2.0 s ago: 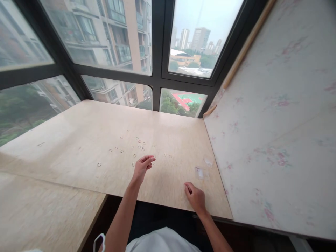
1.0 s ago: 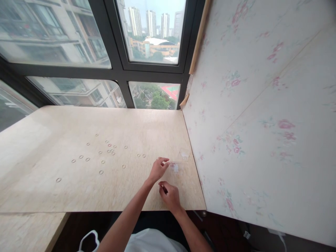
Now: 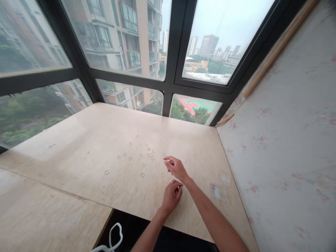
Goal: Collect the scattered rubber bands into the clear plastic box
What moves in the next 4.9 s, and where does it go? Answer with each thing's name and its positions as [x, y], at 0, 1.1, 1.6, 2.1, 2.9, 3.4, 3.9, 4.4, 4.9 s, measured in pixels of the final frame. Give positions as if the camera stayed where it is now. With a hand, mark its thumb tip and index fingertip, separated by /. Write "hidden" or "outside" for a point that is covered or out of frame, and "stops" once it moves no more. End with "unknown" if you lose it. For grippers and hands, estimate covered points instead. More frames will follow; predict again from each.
rubber band: [149, 148] [152, 150] [176, 154] [224, 181] [219, 185] hidden hidden hidden hidden
left hand: [180, 188]/[183, 188] [179, 188]/[183, 188] [180, 186]/[183, 186] [182, 185]/[183, 185] [182, 184]/[183, 184] [181, 185]/[183, 185] [175, 181]/[176, 183] [149, 161]/[148, 157] [147, 155]/[149, 151]
right hand: [166, 162]/[163, 161] [150, 149]/[152, 149] [173, 154]/[175, 154] [221, 178]/[222, 181] [219, 185]/[218, 185] [213, 204]/[206, 199] [206, 208]/[200, 203] [202, 211]/[201, 215] [202, 211]/[202, 215]

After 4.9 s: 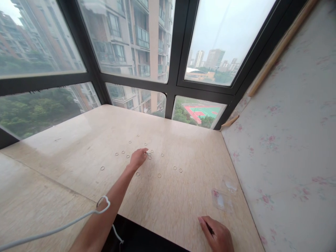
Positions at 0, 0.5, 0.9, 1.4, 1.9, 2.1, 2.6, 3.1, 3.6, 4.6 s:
rubber band: [147, 155] [147, 155] [147, 156] [154, 158] [176, 166] [192, 175] [217, 188] [225, 191] hidden hidden
left hand: [145, 154]/[148, 150] [144, 154]/[148, 151] [144, 158]/[147, 157] [151, 159]/[154, 158] [177, 168]/[176, 164] [193, 176]/[192, 172] [219, 188]/[218, 186] [225, 189]/[226, 188] [207, 182]/[208, 181] [179, 198]/[179, 195]
right hand: [201, 220]/[201, 226] [201, 219]/[201, 225] [202, 220]/[201, 225] [203, 221]/[202, 227] [203, 219]/[203, 226] [204, 218]/[204, 227] [207, 217]/[207, 227] [207, 217]/[208, 228] [208, 218]/[207, 227] [165, 155]/[164, 154]

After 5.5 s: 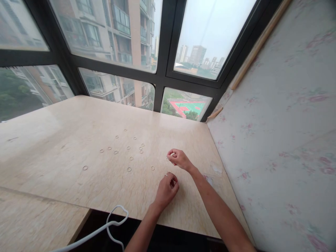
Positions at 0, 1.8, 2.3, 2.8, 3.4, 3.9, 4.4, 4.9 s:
rubber band: [116, 152] [116, 152] [116, 152] hidden hidden [115, 157] [142, 150] [206, 169]
left hand: [175, 184]/[177, 183] [176, 181]/[176, 182] [173, 179]/[172, 178] [125, 156]/[124, 156] [115, 154]/[117, 155] [113, 157]/[113, 158] [143, 151]/[142, 150] [205, 168]/[203, 168]

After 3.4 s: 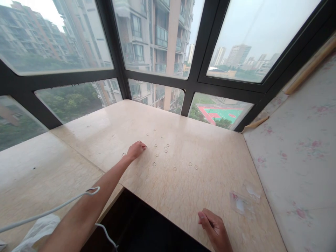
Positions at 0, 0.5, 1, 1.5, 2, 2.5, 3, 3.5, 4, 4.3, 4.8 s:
rubber band: hidden [144, 150] [168, 148] [238, 185] [253, 196] hidden hidden hidden hidden hidden hidden
rubber band: [154, 164] [154, 164] [154, 164] [154, 164] [154, 164] [154, 164] [154, 164] [155, 166] [169, 163] [203, 169] [260, 198]
left hand: [145, 147]/[146, 148] [143, 149]/[143, 151] [169, 149]/[167, 148] [234, 182]/[232, 182] [250, 196]/[254, 196] [214, 180]/[216, 181] [197, 183]/[201, 183] [199, 189]/[202, 188] [197, 187]/[200, 187] [199, 187]/[202, 189] [201, 187]/[204, 188]
right hand: [200, 213]/[203, 227] [199, 213]/[201, 227] [199, 212]/[199, 225] [200, 210]/[200, 223] [201, 213]/[204, 224] [204, 208]/[202, 222] [163, 167]/[163, 166] [156, 166]/[157, 166] [167, 165]/[167, 165] [201, 168]/[202, 170] [258, 197]/[257, 200]

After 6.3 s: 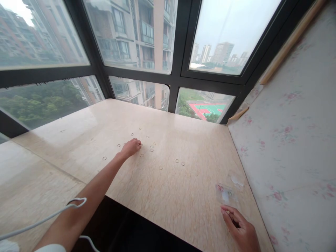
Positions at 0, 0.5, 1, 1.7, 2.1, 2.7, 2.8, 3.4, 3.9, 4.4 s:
rubber band: [141, 145] [142, 150] [182, 153] [230, 181] hidden hidden hidden hidden hidden hidden
rubber band: [152, 147] [152, 147] [152, 147] [152, 147] [152, 147] [152, 147] [152, 147] [152, 148] [163, 149] [211, 174]
left hand: [140, 145]/[141, 147] [140, 150]/[139, 150] [184, 154]/[180, 152] [230, 181]/[233, 181] [197, 171]/[201, 172] [188, 176]/[191, 174] [187, 178]/[190, 177] stops
right hand: [223, 213]/[221, 210] [224, 212]/[222, 210] [226, 210]/[221, 209] [227, 211]/[221, 209] [226, 210]/[222, 209] [164, 157]/[163, 156] [158, 151]/[157, 149] [154, 148]/[155, 149] [162, 151]/[162, 150] [207, 172]/[209, 174]

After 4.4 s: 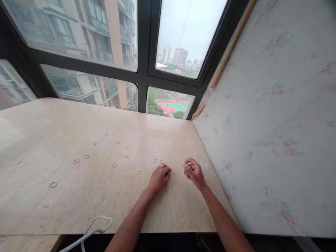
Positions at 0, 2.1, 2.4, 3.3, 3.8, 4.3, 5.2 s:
rubber band: [118, 142] [117, 143] [117, 147] [202, 168] hidden hidden hidden
left hand: [168, 173]/[172, 173] [117, 144]/[116, 145] [116, 148]/[115, 148] [201, 167]/[203, 169] [196, 166]/[198, 167] [172, 177]/[175, 177] [172, 182]/[176, 182]
right hand: [184, 164]/[185, 166] [194, 195]/[191, 193] [194, 195]/[192, 194] [197, 193]/[193, 193] [198, 192]/[194, 194] [188, 179]/[185, 181] [156, 162]/[156, 163]

